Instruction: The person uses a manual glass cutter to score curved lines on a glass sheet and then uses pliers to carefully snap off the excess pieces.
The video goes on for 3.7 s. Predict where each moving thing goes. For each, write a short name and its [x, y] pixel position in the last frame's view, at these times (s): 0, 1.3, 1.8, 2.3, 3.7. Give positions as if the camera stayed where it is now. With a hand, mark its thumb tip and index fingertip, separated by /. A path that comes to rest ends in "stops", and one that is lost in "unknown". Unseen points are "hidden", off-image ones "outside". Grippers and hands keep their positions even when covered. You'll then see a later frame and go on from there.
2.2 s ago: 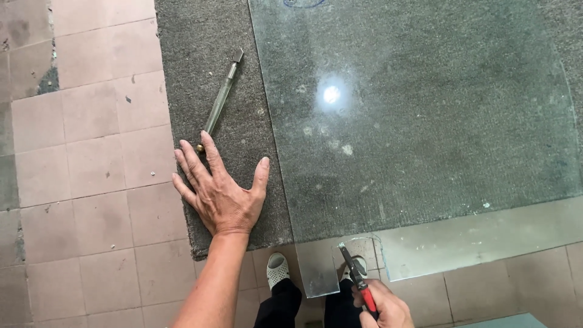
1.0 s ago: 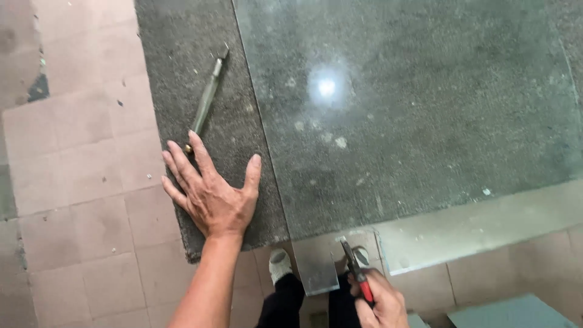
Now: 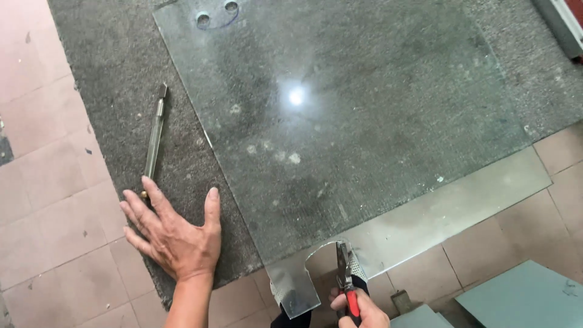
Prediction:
red-handled pliers: [346, 282] hidden [366, 254] [363, 257] [357, 263]
left hand: [212, 192]/[142, 180] [212, 190]/[136, 180] [211, 190]/[130, 183] [210, 189]/[130, 184] [214, 187]/[134, 180]

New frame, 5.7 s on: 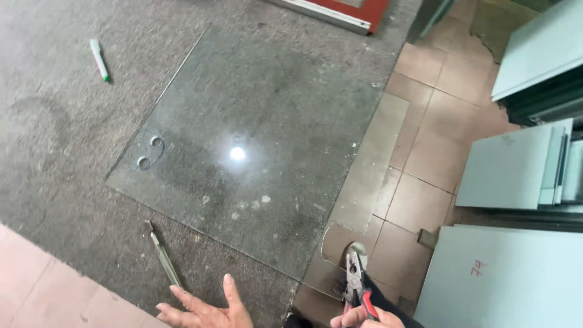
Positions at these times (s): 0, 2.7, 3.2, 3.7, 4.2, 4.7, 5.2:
red-handled pliers: [356, 284] [338, 272] [339, 270] [354, 289] [384, 308] [394, 282] [371, 269]
glass cutter with brass end: [166, 262] [166, 262] [166, 262] [166, 262] [166, 262] [167, 258] [204, 258]
right hand: [355, 323]/[345, 323] [334, 296]/[326, 285] [327, 291]/[331, 282] [350, 311]/[340, 312] outside [421, 299]/[416, 302] [391, 280]/[394, 283]

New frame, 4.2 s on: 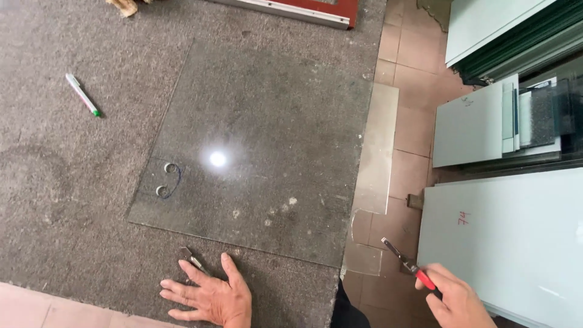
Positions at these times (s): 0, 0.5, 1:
red-handled pliers: [412, 267] [411, 244] [391, 238]
glass cutter with brass end: [201, 269] [207, 278] [246, 267]
left hand: [224, 258]/[179, 264] [215, 276]/[211, 286] [253, 266]/[246, 276]
right hand: [436, 296]/[419, 293] [436, 253]/[433, 256] [411, 243]/[413, 245]

